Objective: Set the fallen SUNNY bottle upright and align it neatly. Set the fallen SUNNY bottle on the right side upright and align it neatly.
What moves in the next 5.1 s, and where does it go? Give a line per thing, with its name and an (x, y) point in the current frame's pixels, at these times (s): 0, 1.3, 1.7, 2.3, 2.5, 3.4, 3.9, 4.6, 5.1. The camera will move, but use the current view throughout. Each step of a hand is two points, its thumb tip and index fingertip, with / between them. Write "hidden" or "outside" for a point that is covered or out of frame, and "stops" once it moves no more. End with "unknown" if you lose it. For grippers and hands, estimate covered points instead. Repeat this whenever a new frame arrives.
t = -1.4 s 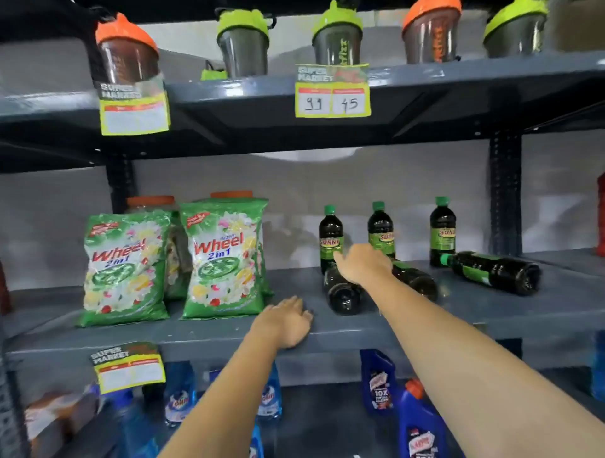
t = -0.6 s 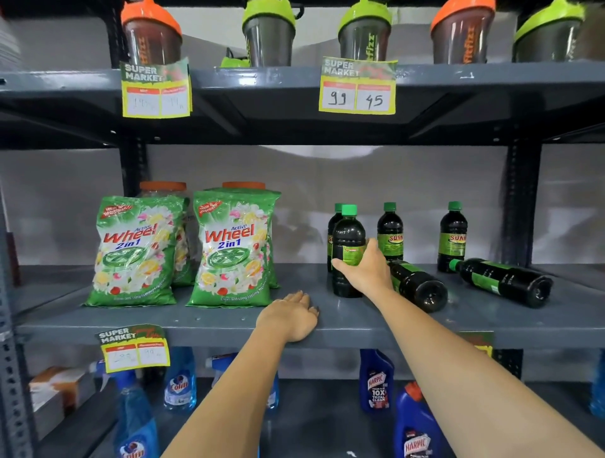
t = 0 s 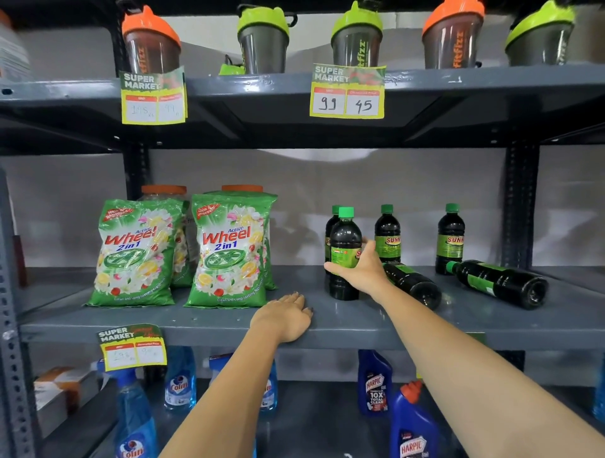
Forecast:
dark SUNNY bottle with green cap: (345, 255) (348, 255) (350, 264) (352, 267) stops
dark SUNNY bottle with green cap: (409, 284) (409, 284) (409, 284) (409, 284) (409, 284) (409, 284) (413, 289) (413, 254) (408, 254)
left hand: (308, 306)/(302, 294) (308, 307)/(302, 295) (304, 307)/(294, 296) (307, 307)/(300, 296) (308, 305)/(301, 298) (419, 331)/(408, 319) (416, 332)/(407, 323) stops
right hand: (323, 265)/(355, 246) (332, 285)/(358, 252) (332, 300)/(359, 261) (333, 305)/(363, 261) (362, 263)/(399, 243) (437, 260)/(435, 264) (397, 271)/(411, 281) (399, 273)/(420, 252) (403, 283)/(415, 259)

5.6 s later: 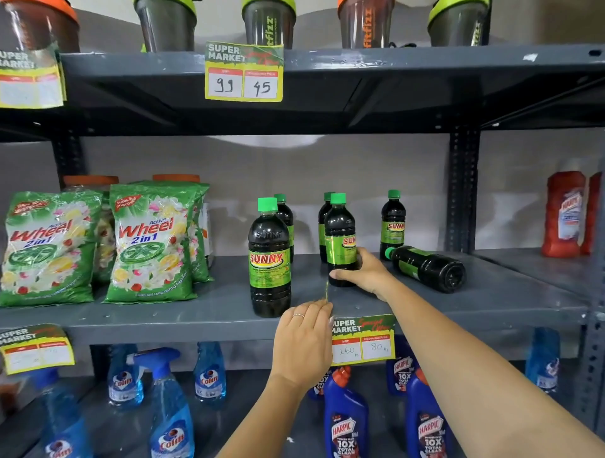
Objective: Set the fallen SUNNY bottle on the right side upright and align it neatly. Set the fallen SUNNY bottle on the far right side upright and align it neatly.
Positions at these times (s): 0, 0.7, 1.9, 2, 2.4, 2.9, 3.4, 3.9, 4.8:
dark SUNNY bottle with green cap: (340, 242) (342, 241) (348, 256) stops
dark SUNNY bottle with green cap: (425, 267) (425, 267) (425, 267) (425, 267) (425, 267) (425, 267) (424, 268) (416, 237) (409, 238)
left hand: (330, 314)/(328, 312) (331, 315)/(328, 314) (329, 326)/(326, 311) (330, 327)/(327, 311) (329, 319)/(330, 319) (424, 319)/(423, 295) (427, 319)/(412, 301) stops
right hand: (329, 274)/(346, 253) (325, 273)/(352, 257) (324, 296)/(355, 273) (325, 296)/(356, 274) (355, 260)/(388, 245) (468, 221)/(468, 232) (410, 257)/(422, 261) (404, 249)/(422, 243) (405, 265)/(414, 241)

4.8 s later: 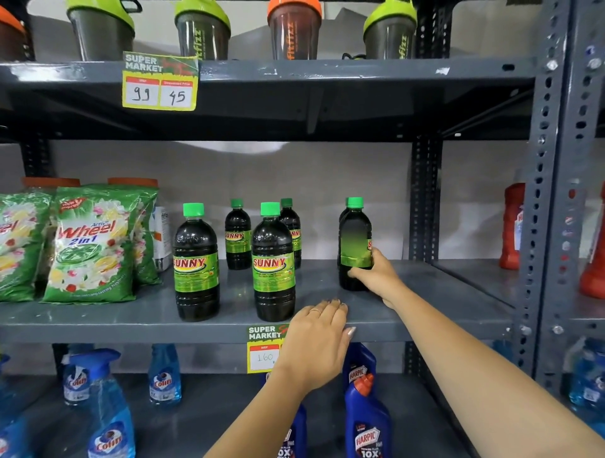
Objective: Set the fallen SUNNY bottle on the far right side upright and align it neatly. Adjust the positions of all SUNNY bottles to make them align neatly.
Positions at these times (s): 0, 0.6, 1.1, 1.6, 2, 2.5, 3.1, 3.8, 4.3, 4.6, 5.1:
dark SUNNY bottle with green cap: (355, 246) (354, 246) (353, 246) (357, 249) (365, 258) stops
left hand: (349, 328)/(342, 311) (350, 328)/(342, 310) (349, 328)/(342, 310) (349, 329)/(340, 310) (350, 325)/(342, 298) (349, 327)/(343, 302) (275, 287)/(247, 260) (297, 315)/(276, 289) (302, 313)/(279, 286) (292, 307)/(263, 266) (208, 314)/(177, 273)
right hand: (346, 273)/(360, 249) (336, 272)/(358, 253) (334, 274)/(360, 253) (337, 281)/(363, 257) (344, 298)/(370, 263) (346, 303)/(377, 260) (360, 316)/(375, 277) (361, 311)/(369, 272) (359, 313)/(368, 279) (372, 285)/(411, 252) (251, 316)/(291, 286)

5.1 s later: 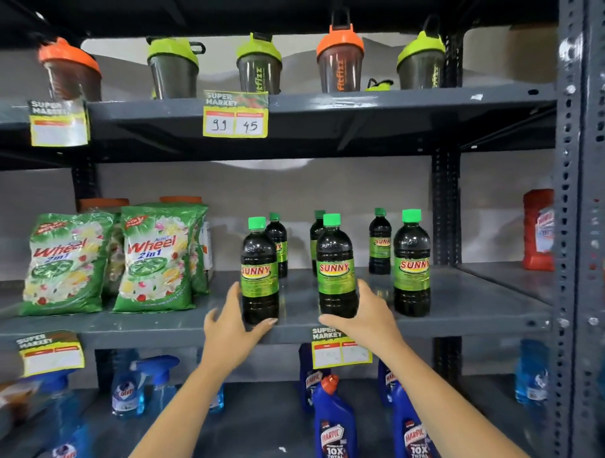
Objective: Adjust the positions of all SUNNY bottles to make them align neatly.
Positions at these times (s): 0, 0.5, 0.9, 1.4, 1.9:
left hand: (275, 317)/(241, 281) (274, 317)/(247, 288) (275, 318)/(256, 288) (279, 321)/(256, 288) (328, 314)/(313, 289)
right hand: (317, 317)/(345, 290) (322, 314)/(342, 287) (322, 314)/(339, 285) (323, 314)/(342, 286) (403, 294)/(445, 269)

